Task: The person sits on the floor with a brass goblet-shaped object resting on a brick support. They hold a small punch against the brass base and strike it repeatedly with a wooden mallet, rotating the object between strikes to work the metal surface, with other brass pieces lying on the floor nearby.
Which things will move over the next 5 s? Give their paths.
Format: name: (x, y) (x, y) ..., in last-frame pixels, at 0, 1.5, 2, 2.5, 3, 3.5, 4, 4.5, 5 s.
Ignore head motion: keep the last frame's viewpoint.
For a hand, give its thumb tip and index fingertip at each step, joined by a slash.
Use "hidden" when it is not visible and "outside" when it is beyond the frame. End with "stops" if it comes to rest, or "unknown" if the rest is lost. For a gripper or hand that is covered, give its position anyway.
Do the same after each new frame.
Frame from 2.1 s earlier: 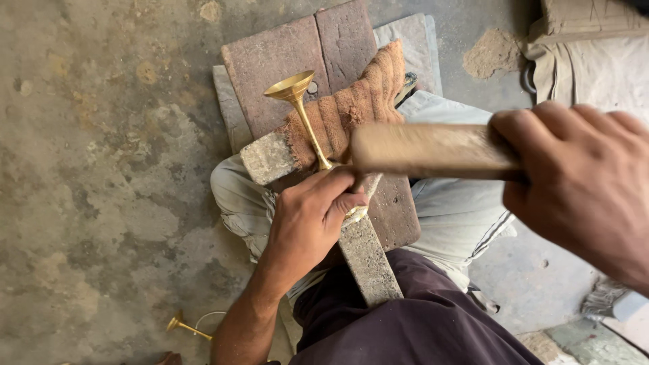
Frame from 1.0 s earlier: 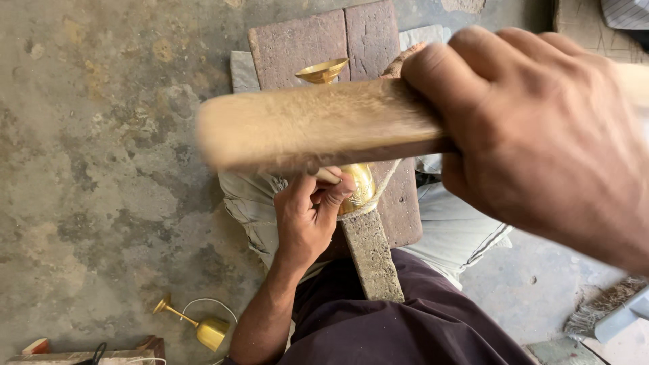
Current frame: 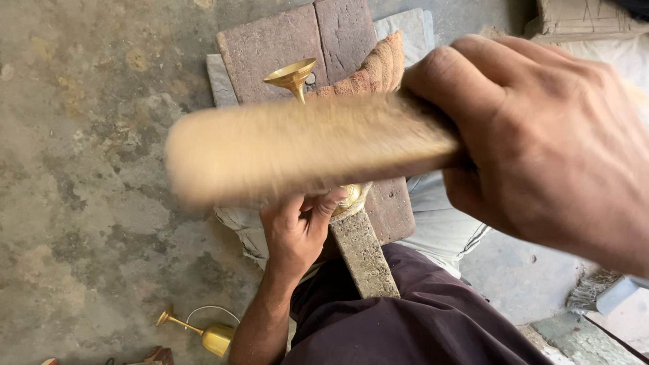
wooden mallet: (396, 132) (441, 149) (476, 164) (486, 112) (473, 159) (482, 165) (484, 135) (470, 155) (489, 135)
small metal punch: hidden (243, 209) (253, 184) (357, 142) (395, 170) (380, 165) (365, 149) (362, 154) (357, 156)
engraved brass goblet: (343, 195) (319, 158) (321, 158) (310, 135) stops
left hand: (335, 199)/(327, 187) (268, 204)/(257, 203) (285, 188)/(269, 182) (368, 165)/(360, 127) (376, 186)/(390, 161) (369, 183)/(372, 161) (357, 172)/(358, 141) (356, 170)/(360, 149) (360, 180)/(354, 154)
right hand: (447, 125)/(433, 95) (416, 139)/(418, 130) (441, 147)/(442, 138) (493, 131)/(502, 102) (474, 161)/(489, 139) (480, 180)/(488, 156) (507, 152)/(514, 115) (491, 173)/(491, 136) (507, 157)/(515, 117)

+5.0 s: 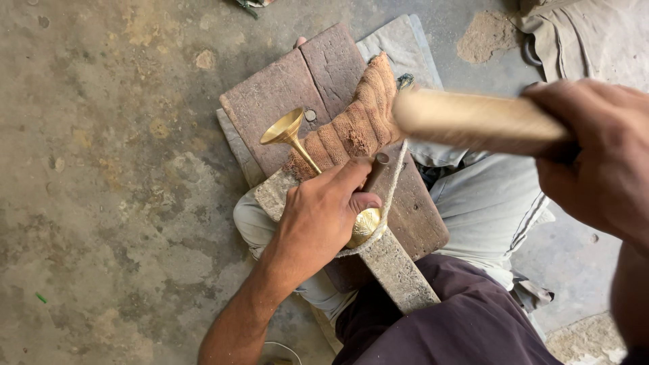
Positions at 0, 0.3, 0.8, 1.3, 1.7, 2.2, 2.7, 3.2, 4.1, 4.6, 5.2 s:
wooden mallet: (507, 124) (498, 99) (494, 141) (509, 134) (513, 132) (513, 144) (539, 131) (531, 165) (541, 142) (636, 64) (529, 144)
small metal punch: (373, 174) (369, 175) (370, 186) (362, 182) (373, 184) (375, 188) (381, 195) (378, 202) (329, 174) (396, 172) (389, 193)
left hand: (381, 197)/(370, 172) (378, 199)/(364, 170) (380, 203)/(371, 168) (377, 203)/(368, 176) (385, 203)/(376, 171) (388, 207)/(379, 175) (392, 213)/(385, 183) (387, 215)/(383, 191) (351, 192)/(344, 179) (395, 193)/(396, 162) (392, 205)/(397, 174)
right hand: (533, 142)/(531, 100) (507, 147)/(497, 109) (522, 146)/(517, 105) (528, 146)/(522, 104) (547, 146)/(540, 100) (553, 156)/(552, 106) (556, 162)/(537, 114) (574, 173)/(553, 126) (582, 167)/(578, 107) (558, 151)/(590, 96) (551, 154)/(543, 105)

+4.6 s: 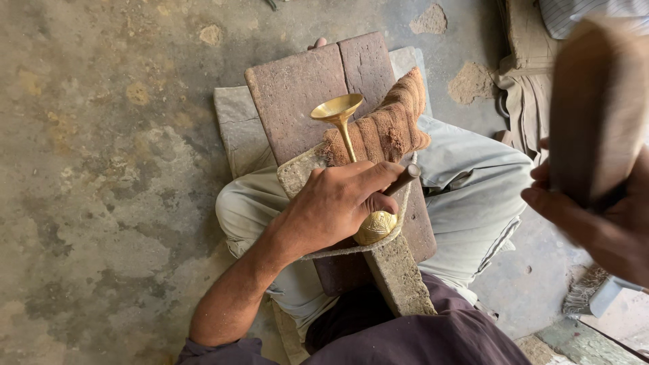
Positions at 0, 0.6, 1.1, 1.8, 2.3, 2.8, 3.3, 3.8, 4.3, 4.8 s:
wooden mallet: (596, 127) (511, 176) (527, 192) (530, 177) (494, 201) (491, 201) (497, 199) outside (460, 66) (485, 106)
small metal punch: (401, 181) (388, 201) (390, 210) (284, 231) (313, 230) (315, 214) (304, 184) (353, 160) (368, 171) (379, 178)
left hand: (395, 202)/(403, 171) (386, 214)/(402, 184) (383, 218)/(393, 197) (306, 233)/(302, 231) (333, 238)/(325, 230) (333, 219)/(315, 202) (336, 190)/(306, 171) (372, 178)/(354, 162) (385, 187)/(366, 170) (390, 188)/(374, 178)
right hand: (530, 186)/(558, 146) (527, 187)/(529, 145) (537, 204)/(539, 155) (499, 199)/(523, 186) (467, 198)/(470, 199) (464, 198)/(470, 189) (470, 200)/(475, 195) (553, 108)/(573, 41) (509, 95)/(470, 54) (541, 95)/(505, 60)

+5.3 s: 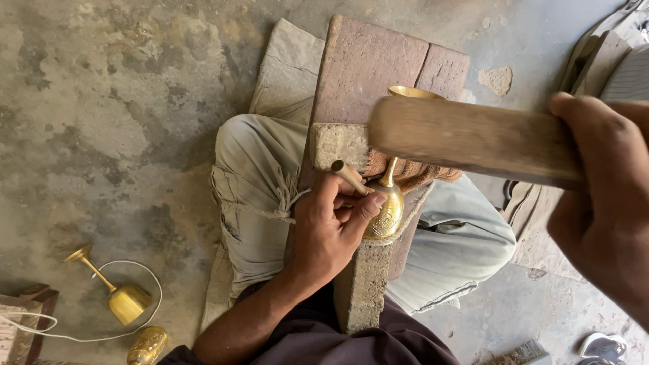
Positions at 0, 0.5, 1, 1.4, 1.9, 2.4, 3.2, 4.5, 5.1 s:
wooden mallet: (512, 143) (518, 149) (589, 216) (566, 218) (622, 216) (464, 125) (588, 125) (566, 178) (532, 138)
small metal punch: (352, 178) (395, 182) (434, 195) (444, 207) (425, 198) (367, 182) (413, 197) (408, 189) (390, 183)
left hand: (381, 199)/(364, 194) (399, 204)/(394, 182) (403, 202)/(436, 193) (402, 205)/(444, 197) (403, 223)/(438, 189) (388, 208)/(374, 197) (407, 217)/(418, 193) (403, 217)/(404, 192) (399, 212)/(392, 190)
right hand: (578, 156)/(561, 98) (591, 164)/(567, 107) (588, 248)/(600, 215) (581, 239)/(600, 217) (578, 229)/(592, 198) (516, 127)/(492, 89) (599, 184)/(578, 133) (600, 204)/(601, 162) (555, 154)/(550, 109)

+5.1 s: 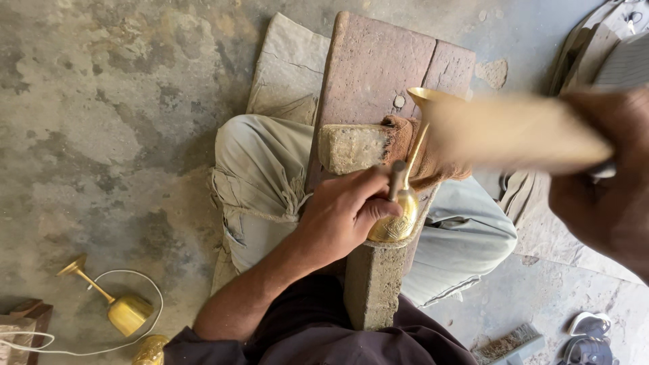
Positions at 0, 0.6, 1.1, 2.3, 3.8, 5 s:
wooden mallet: (537, 134) (406, 131) (454, 125) (598, 120) (486, 231) (440, 252)
small metal punch: (396, 181) (356, 195) (363, 196) (412, 194) (333, 174) (299, 159)
left hand: (405, 210)/(397, 188) (385, 214)/(372, 204) (388, 216)/(375, 202) (406, 222)/(409, 195) (345, 188)/(341, 162) (315, 168)/(304, 150)
right hand: (560, 149)/(556, 105) (442, 110)/(436, 87) (487, 101)/(467, 79) (567, 186)/(575, 161) (458, 229)/(475, 231) (417, 244)/(420, 239)

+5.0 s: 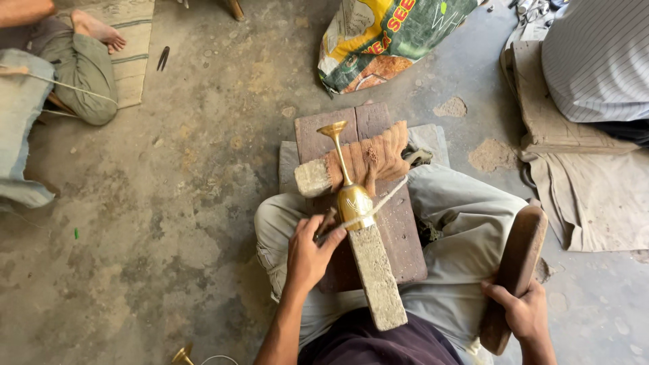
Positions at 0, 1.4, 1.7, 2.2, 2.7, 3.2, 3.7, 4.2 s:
wooden mallet: (513, 278) (504, 254) (535, 309) (495, 303) (529, 247) (478, 275) (534, 259) (497, 261)
small metal punch: (326, 225) (409, 221) (409, 236) (411, 252) (386, 223) (376, 232) (377, 210) (384, 231)
left hand: (339, 227)/(329, 218) (394, 234)/(402, 215) (385, 238)/(417, 230) (387, 237)/(415, 242) (370, 236)/(391, 211) (361, 244)/(390, 224) (375, 234)/(380, 204) (363, 240)/(392, 218)
right hand: (481, 277)/(486, 273) (507, 285)/(523, 252) (491, 326)/(523, 314) (488, 316)/(510, 298) (523, 278)/(521, 236) (518, 304)/(515, 260) (543, 287)/(556, 269) (495, 275)/(511, 249)

